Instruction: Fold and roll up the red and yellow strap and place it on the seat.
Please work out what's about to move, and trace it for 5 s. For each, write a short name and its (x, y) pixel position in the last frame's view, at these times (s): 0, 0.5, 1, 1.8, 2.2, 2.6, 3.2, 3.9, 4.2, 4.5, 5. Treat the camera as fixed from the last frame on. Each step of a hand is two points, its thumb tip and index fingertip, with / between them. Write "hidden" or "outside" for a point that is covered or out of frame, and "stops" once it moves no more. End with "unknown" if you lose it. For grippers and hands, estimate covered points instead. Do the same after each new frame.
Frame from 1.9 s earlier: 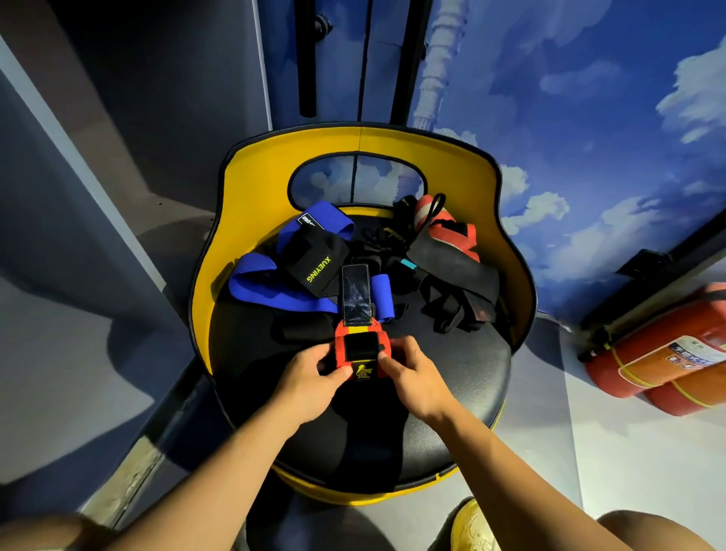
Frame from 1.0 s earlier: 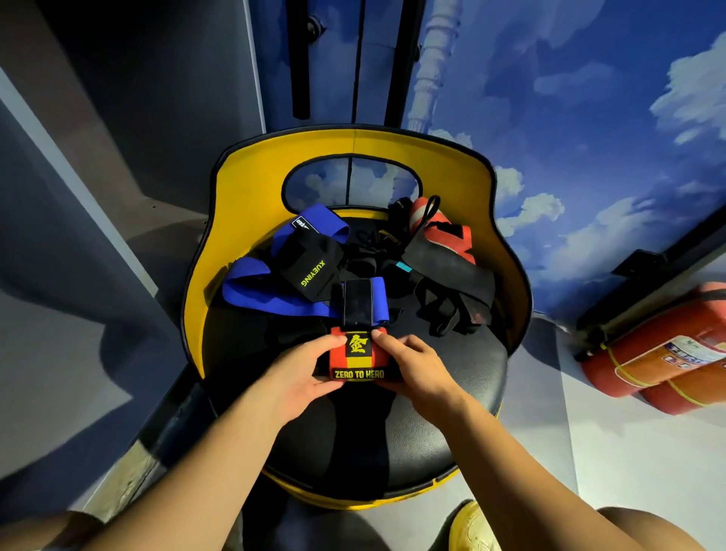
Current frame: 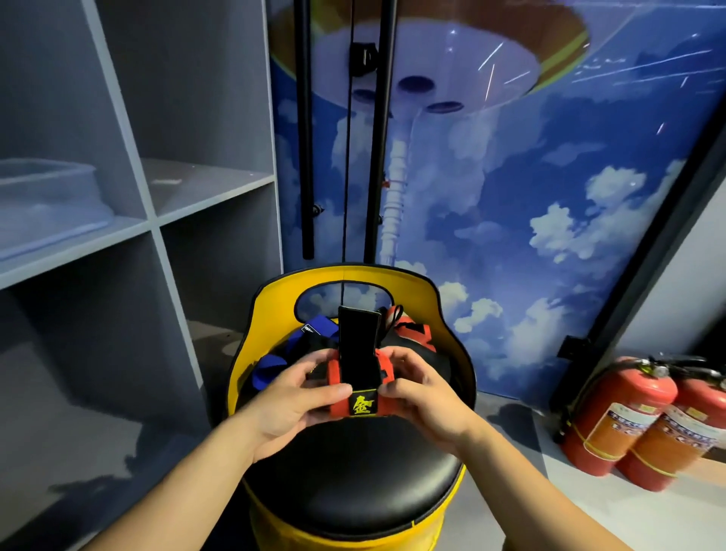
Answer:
red and yellow strap: (361, 386) (354, 372) (349, 322) (362, 313) (365, 309) (362, 326) (347, 312) (350, 295) (350, 296) (343, 285) (345, 299)
left hand: (349, 395)/(346, 356) (346, 373)/(335, 338) (332, 320)/(333, 305) (362, 347)/(347, 283) (359, 321)/(332, 261) (351, 334)/(348, 298) (337, 319)/(333, 286) (350, 312)/(338, 277) (349, 312)/(334, 276) (349, 307)/(324, 270) (337, 321)/(321, 287)
right hand: (379, 391)/(372, 361) (356, 311)/(354, 305) (366, 342)/(353, 330) (369, 277)/(366, 293) (364, 312)/(365, 286) (364, 311)/(374, 270) (366, 326)/(353, 319) (359, 296)/(372, 265) (363, 302)/(368, 267) (358, 296)/(385, 274) (350, 317)/(365, 286)

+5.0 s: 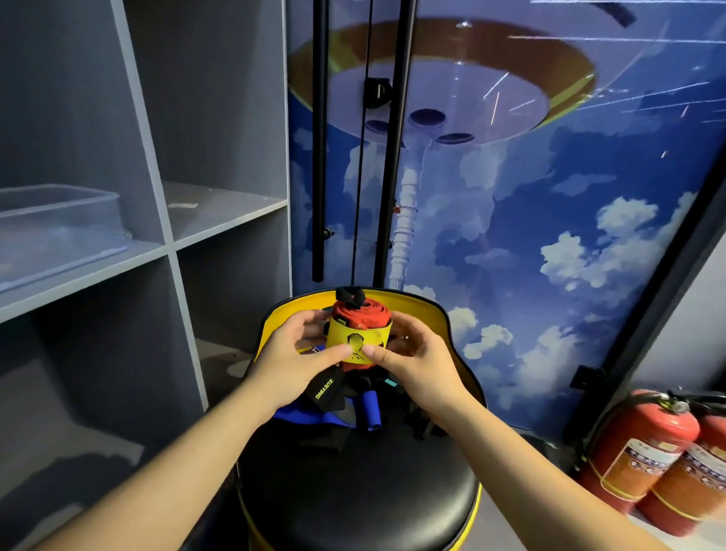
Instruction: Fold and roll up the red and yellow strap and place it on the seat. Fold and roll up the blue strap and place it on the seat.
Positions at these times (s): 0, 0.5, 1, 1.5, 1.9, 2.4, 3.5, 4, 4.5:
red and yellow strap: (360, 331) (303, 379) (268, 427) (261, 418) (259, 419) (267, 410) (262, 420) stops
blue wrist strap: (320, 418) (320, 418) (320, 418) (320, 418) (320, 418) (320, 418) (320, 418) (353, 407) (371, 353)
left hand: (350, 352)/(334, 317) (294, 406)/(282, 370) (264, 445)/(250, 422) (262, 426)/(244, 409) (259, 428)/(237, 407) (284, 423)/(266, 402) (361, 442)/(352, 424) (356, 418)/(352, 404) (360, 399)/(350, 381)
right hand: (364, 349)/(379, 317) (311, 398)/(321, 372) (275, 442)/(282, 417) (266, 428)/(278, 403) (263, 428)/(274, 401) (290, 416)/(295, 394) (386, 430)/(384, 424) (365, 428)/(366, 395) (372, 367)/(387, 330)

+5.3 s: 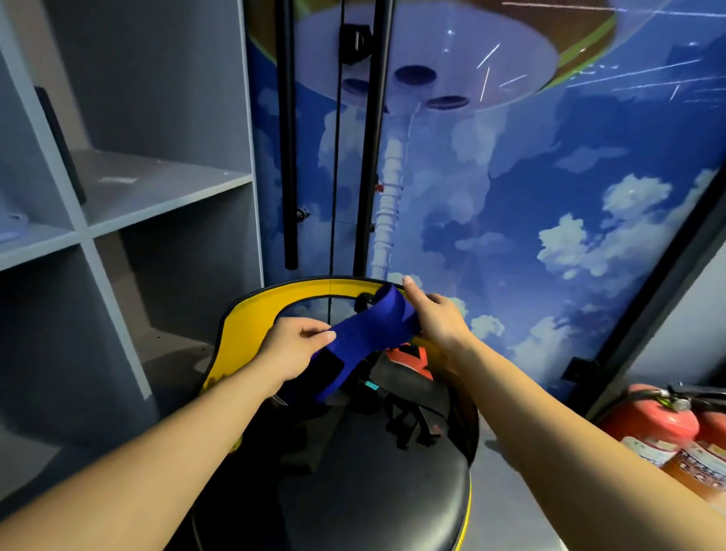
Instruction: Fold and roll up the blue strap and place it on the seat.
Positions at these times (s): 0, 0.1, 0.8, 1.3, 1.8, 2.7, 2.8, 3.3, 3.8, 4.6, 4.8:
blue wrist strap: (357, 337) (351, 327) (336, 326) (349, 337) (329, 368) (372, 331) (364, 336) (358, 366) (321, 455) (272, 473) (260, 467)
left hand: (332, 335)/(331, 329) (336, 322)/(330, 319) (330, 278)/(333, 280) (330, 332)/(332, 331) (362, 287)/(370, 292) (337, 240)/(349, 255) (348, 240)/(356, 234) (343, 216)/(354, 222) (312, 330)/(320, 326) (266, 381)/(265, 380) (252, 377)/(250, 376)
right hand: (406, 276)/(409, 299) (408, 279)/(409, 292) (354, 341)/(357, 350) (378, 290)/(372, 294) (372, 299)/(358, 274) (387, 270)/(386, 258) (392, 272)/(390, 262) (400, 232)/(391, 229) (344, 330)/(348, 343) (331, 363)/(331, 368) (318, 366)/(315, 366)

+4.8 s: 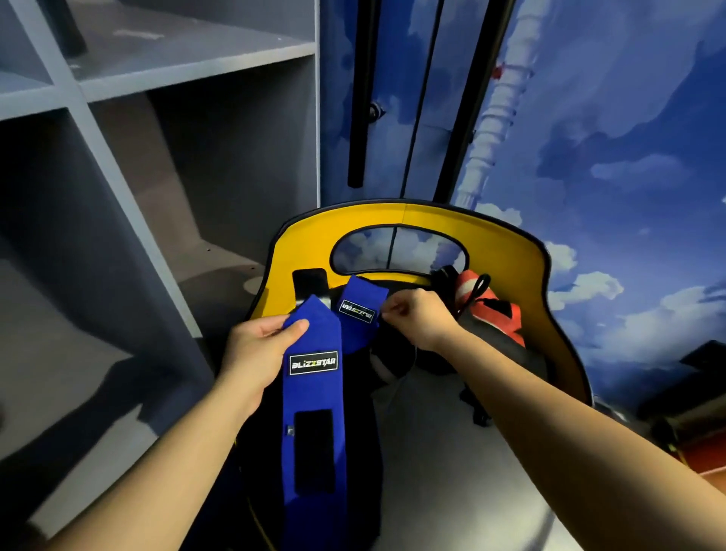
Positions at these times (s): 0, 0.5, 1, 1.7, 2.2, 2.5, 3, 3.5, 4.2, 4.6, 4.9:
blue wrist strap: (314, 437) (316, 411) (322, 416) (321, 443) (505, 326) outside hidden hidden hidden hidden hidden
blue wrist strap: (360, 309) (355, 331) (379, 311) (497, 234) hidden hidden hidden hidden hidden hidden hidden
left hand: (307, 322)/(305, 319) (310, 304)/(305, 304) (319, 308)/(315, 307) (326, 232)/(346, 219) outside unknown
right hand: (387, 314)/(382, 314) (357, 317)/(332, 297) (380, 291)/(377, 281) (539, 115)/(528, 100) unknown

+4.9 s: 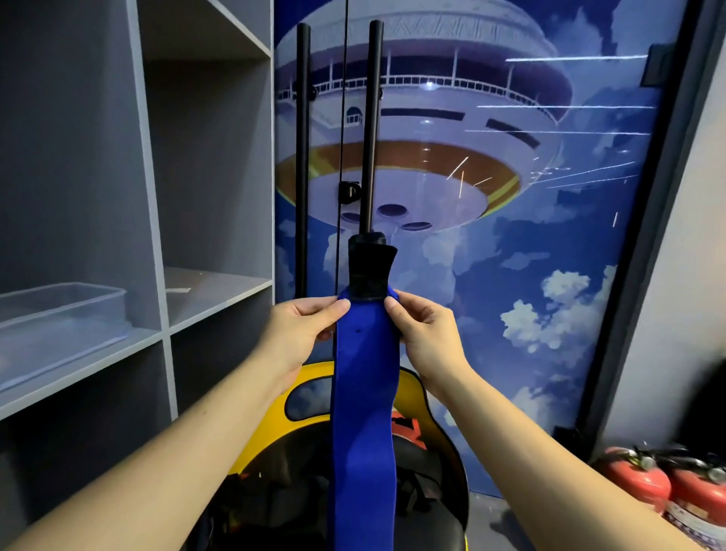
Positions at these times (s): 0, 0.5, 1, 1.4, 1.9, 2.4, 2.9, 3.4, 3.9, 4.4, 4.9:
blue wrist strap: (365, 415) (378, 456) (364, 509) (353, 535) (345, 502) (343, 501) (346, 525) stops
blue wrist strap: (369, 415) (381, 456) (366, 509) (355, 535) (347, 502) (344, 501) (348, 525) stops
left hand: (345, 304)/(347, 298) (349, 334)/(352, 329) (344, 383)/(347, 380) (338, 437)/(333, 435) (331, 415)/(325, 415) (319, 416)/(320, 413) (326, 426)/(325, 422) (326, 500)/(331, 499) outside outside outside
right hand: (390, 299)/(381, 290) (401, 328)/(391, 322) (384, 379)/(380, 380) (362, 438)/(361, 435) (353, 416)/(357, 416) (352, 419)/(350, 414) (352, 426)/(350, 420) (356, 498)/(353, 494) outside outside outside

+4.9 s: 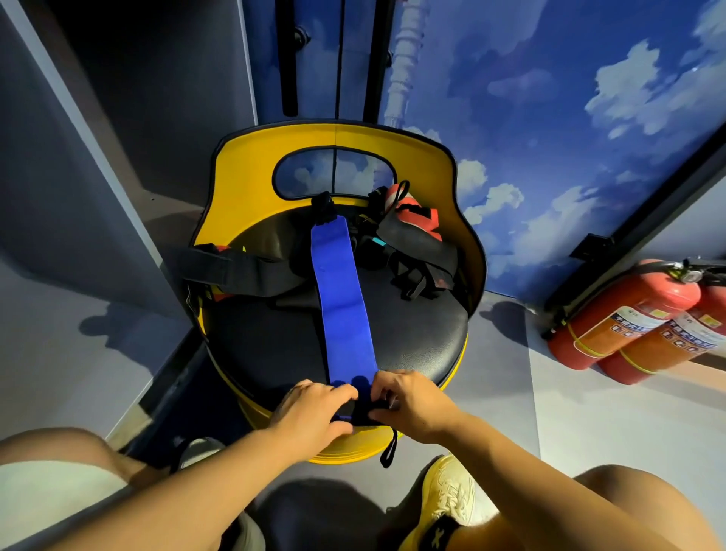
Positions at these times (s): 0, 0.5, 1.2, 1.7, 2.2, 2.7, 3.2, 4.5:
left hand: (357, 417)/(358, 389) (354, 407)/(355, 379) (349, 427)/(355, 408) (346, 389)/(347, 372) (347, 382)/(345, 377) (341, 373)/(340, 368) (343, 369)/(337, 349) (337, 367)/(332, 342)
right hand: (372, 410)/(376, 399) (373, 405)/(372, 385) (367, 391)/(366, 384) (359, 392)/(357, 380) (372, 366)/(374, 367) (369, 392)/(363, 368) (363, 366)/(361, 349) (357, 360)/(357, 342)

